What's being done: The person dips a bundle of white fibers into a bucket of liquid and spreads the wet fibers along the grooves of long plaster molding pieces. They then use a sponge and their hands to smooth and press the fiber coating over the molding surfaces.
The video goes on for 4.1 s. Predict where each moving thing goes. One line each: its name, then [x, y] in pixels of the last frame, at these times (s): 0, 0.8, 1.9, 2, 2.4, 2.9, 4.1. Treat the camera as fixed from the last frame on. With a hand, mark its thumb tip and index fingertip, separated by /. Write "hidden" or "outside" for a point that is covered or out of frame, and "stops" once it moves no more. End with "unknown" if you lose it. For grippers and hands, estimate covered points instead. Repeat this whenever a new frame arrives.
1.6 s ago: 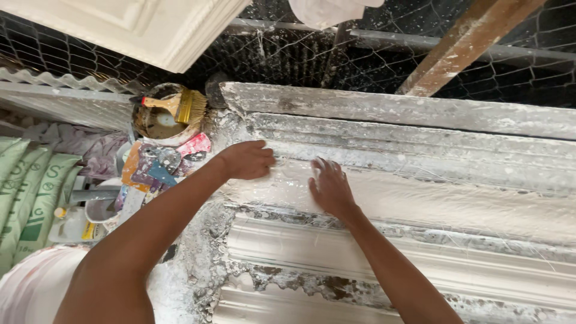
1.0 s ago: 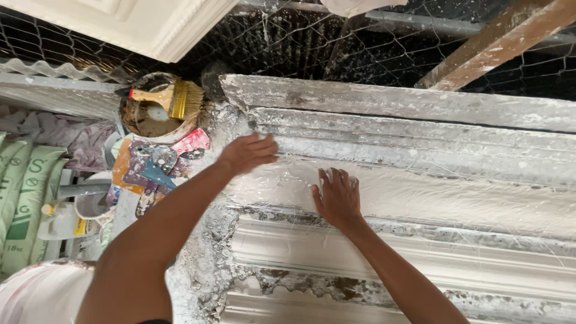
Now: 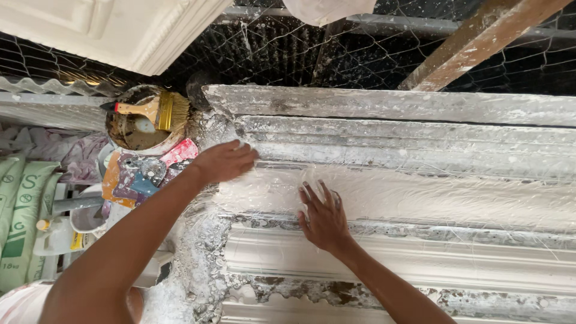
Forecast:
left hand: [228, 164]/[250, 161] [358, 172]/[373, 164] [519, 181]/[530, 173] [540, 182]/[550, 174] outside outside outside
right hand: [300, 211]/[302, 188] [356, 201]/[364, 190] outside outside outside outside outside

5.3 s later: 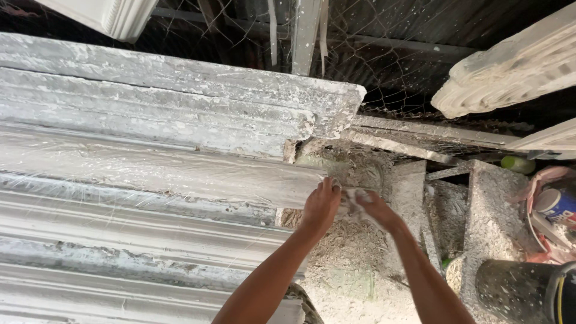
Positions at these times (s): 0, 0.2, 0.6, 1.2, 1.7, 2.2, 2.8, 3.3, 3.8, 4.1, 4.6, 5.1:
left hand: [330, 199]/[331, 191] [318, 192]/[319, 191] [306, 188]/[300, 184] [322, 214]/[314, 194] [308, 212]/[305, 195] [236, 188]/[227, 181] [285, 231]/[281, 231] [296, 228]/[285, 216] [267, 217]/[258, 206] [263, 217]/[259, 206] [277, 220]/[266, 208] [226, 208]/[220, 203]
right hand: [355, 195]/[352, 193] [360, 200]/[359, 200] [317, 193]/[318, 176] [329, 194]/[329, 176] [327, 193]/[320, 172] [324, 187]/[332, 172] [292, 204]/[275, 182] [306, 203]/[294, 178] [274, 205]/[258, 183] [262, 181]/[248, 161] [270, 202]/[261, 177] [217, 194]/[201, 174]

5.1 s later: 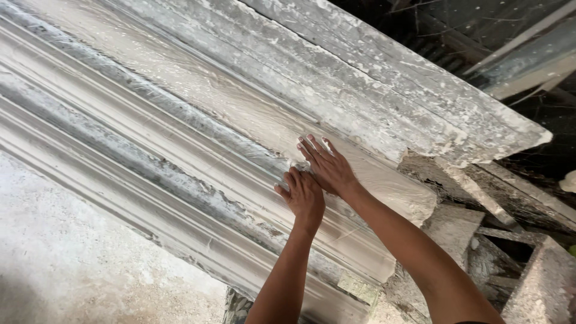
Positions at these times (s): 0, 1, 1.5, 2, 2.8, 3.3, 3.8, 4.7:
left hand: [310, 186]/[304, 179] [232, 135]/[231, 135] [243, 144]/[242, 139] [209, 129]/[208, 127] [80, 45]/[78, 38] outside outside outside
right hand: [307, 170]/[301, 144] [232, 127]/[225, 92] [277, 125]/[271, 92] [236, 130]/[231, 98] [82, 30]/outside outside outside outside

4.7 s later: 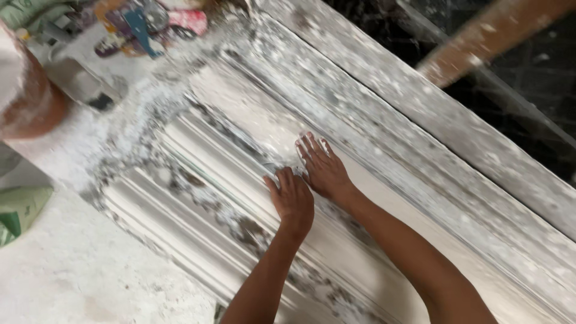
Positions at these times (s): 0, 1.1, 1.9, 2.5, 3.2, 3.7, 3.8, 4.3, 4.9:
left hand: [300, 192]/[291, 180] [199, 52]/[194, 57] [363, 212]/[365, 198] outside outside outside outside outside outside
right hand: [300, 174]/[299, 142] [224, 94]/[241, 72] [374, 208]/[389, 191] [513, 309]/[527, 291] outside outside outside outside outside

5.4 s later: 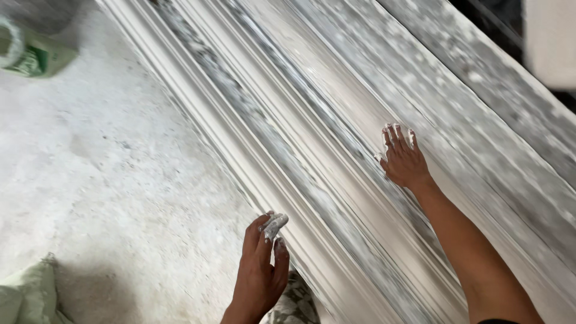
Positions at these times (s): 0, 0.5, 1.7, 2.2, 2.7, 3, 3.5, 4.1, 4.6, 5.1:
left hand: [282, 242]/[282, 218] [184, 88]/[181, 67] outside outside outside outside outside outside [327, 81]/[341, 65] [332, 88]/[343, 67]
right hand: [381, 161]/[386, 131] [289, 57]/[292, 30] outside outside outside outside outside [358, 36]/[364, 40] outside outside

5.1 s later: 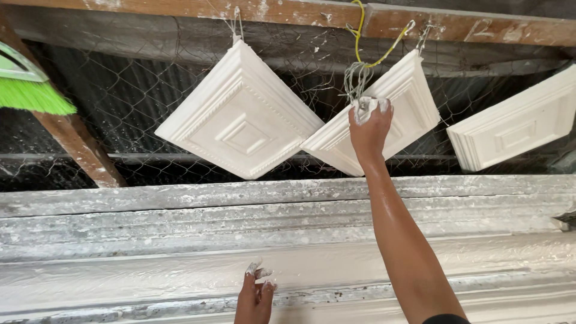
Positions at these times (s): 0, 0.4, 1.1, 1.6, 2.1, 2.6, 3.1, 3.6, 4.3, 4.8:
thin gray wire loop: hidden [386, 54] [315, 228] [288, 287] [281, 289] [289, 284] [236, 319] outside outside outside
thin gray wire loop: hidden [396, 51] [319, 224] [304, 281] [332, 241] [394, 39] hidden hidden hidden hidden
left hand: [269, 283]/[259, 262] [272, 287]/[263, 266] [270, 287]/[269, 272] [278, 302]/[279, 300] [273, 296]/[274, 298] [282, 284]/[280, 287] [231, 321]/outside outside outside outside
right hand: [353, 107]/[363, 102] [389, 76]/[396, 71] [318, 228]/[321, 223] [302, 297]/[301, 294] [328, 248]/[331, 243] [393, 63]/[390, 62] [297, 259]/[292, 256] outside outside outside

